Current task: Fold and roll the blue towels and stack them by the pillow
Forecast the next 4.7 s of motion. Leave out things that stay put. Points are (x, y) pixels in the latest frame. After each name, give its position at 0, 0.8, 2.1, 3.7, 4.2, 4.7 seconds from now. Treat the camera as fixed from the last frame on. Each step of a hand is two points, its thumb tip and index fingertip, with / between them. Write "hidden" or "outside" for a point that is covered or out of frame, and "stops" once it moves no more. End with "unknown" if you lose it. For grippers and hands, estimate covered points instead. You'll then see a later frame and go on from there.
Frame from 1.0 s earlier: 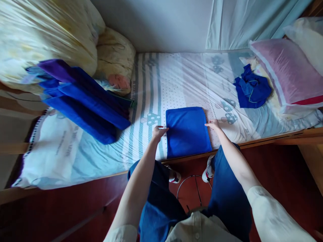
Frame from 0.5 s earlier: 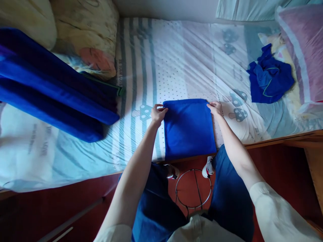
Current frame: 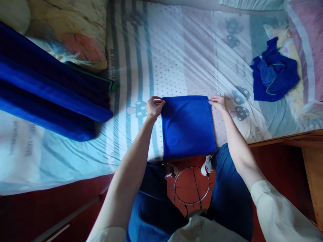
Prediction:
left hand: (165, 102)/(160, 99) (160, 97)/(155, 94) (181, 130)/(175, 119) unknown
right hand: (205, 101)/(209, 98) (206, 94)/(208, 92) (191, 125)/(194, 113) (215, 143)/(215, 142) (213, 141)/(215, 142) (216, 145)/(217, 145)

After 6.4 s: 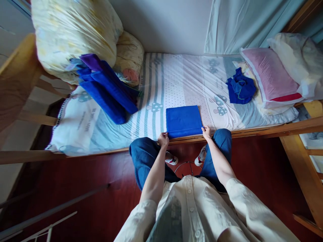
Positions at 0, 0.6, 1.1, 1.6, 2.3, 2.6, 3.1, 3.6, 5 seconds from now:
left hand: (166, 132)/(166, 133) (166, 133)/(167, 134) (166, 133)/(166, 134) (177, 135)/(176, 130) (171, 138)/(173, 131) (170, 137)/(173, 131) (170, 137)/(172, 134) (168, 131)/(168, 129) (168, 134)/(167, 134)
right hand: (202, 127)/(202, 127) (201, 128)/(202, 128) (201, 128)/(202, 128) (195, 130)/(194, 128) (200, 132)/(196, 127) (201, 131)/(196, 128) (202, 131)/(198, 128) (200, 126)/(200, 125) (201, 128)/(202, 131)

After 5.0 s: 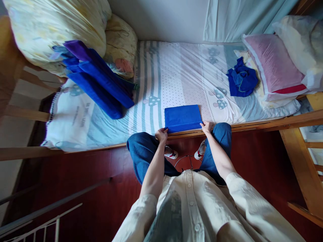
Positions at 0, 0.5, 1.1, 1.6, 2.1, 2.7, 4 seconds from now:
left hand: (167, 128)/(166, 129) (167, 128)/(165, 128) (174, 132)/(173, 124) (169, 131)/(173, 124) (169, 132)/(174, 127) (166, 127)/(166, 122) (165, 128)/(165, 126)
right hand: (200, 123)/(201, 126) (200, 123)/(200, 123) (196, 128)/(194, 122) (201, 125)/(195, 121) (202, 126)/(196, 124) (200, 122)/(199, 120) (199, 122)/(201, 125)

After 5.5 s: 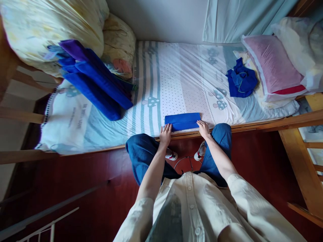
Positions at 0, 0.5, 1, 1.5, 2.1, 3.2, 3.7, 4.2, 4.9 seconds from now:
blue towel: (183, 122) (183, 125) (183, 123) (182, 123) (182, 123) (182, 123) (182, 122) (170, 115) (106, 105)
left hand: (169, 131)/(172, 124) (169, 133)/(171, 129) (165, 128)/(164, 124) (166, 126)/(164, 125) (164, 124)/(164, 124) (166, 124)/(164, 124) (167, 122)/(163, 121) (165, 113)/(159, 109) (128, 116)/(120, 110)
right hand: (200, 126)/(195, 122) (201, 129)/(195, 124) (198, 123)/(198, 120) (198, 120)/(198, 121) (198, 119)/(199, 121) (198, 119)/(199, 119) (198, 119)/(200, 118) (173, 120)/(171, 107) (88, 104)/(100, 100)

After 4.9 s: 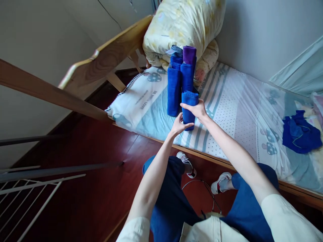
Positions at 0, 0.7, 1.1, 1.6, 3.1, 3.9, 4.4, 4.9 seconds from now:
blue towel: (189, 109) (168, 95) (168, 96) (168, 97) (178, 104) stops
blue towel with green trim: (302, 136) (302, 136) (302, 136) (302, 136) (302, 136) (302, 136) (295, 136) (294, 138)
left hand: (193, 123)/(187, 113) (177, 117)/(170, 111) (177, 116)/(171, 108) (177, 116)/(171, 110) (183, 121)/(181, 110) (213, 154)/(216, 149) (209, 155)/(213, 150) (210, 152)/(213, 148)
right hand: (180, 103)/(184, 101) (157, 86)/(165, 88) (155, 89)/(164, 90) (158, 92)/(166, 91) (248, 142)/(250, 138) (280, 147)/(282, 145) (288, 140)/(286, 139) (309, 153)/(309, 155)

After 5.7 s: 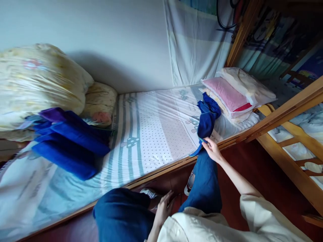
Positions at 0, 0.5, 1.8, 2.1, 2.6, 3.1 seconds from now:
blue towel with green trim: (205, 127) (191, 165) (217, 189) (217, 181) (192, 184) (185, 191)
left hand: (172, 197)/(174, 191) (181, 189)/(183, 184) (180, 188)/(185, 190) (165, 185)/(167, 186) (122, 198)/(127, 195) (109, 211)/(114, 203)
right hand: (201, 142)/(200, 142) (178, 195)/(181, 196) (264, 162)/(250, 165) (270, 146)/(261, 152) (255, 147)/(255, 147) (256, 147)/(256, 145)

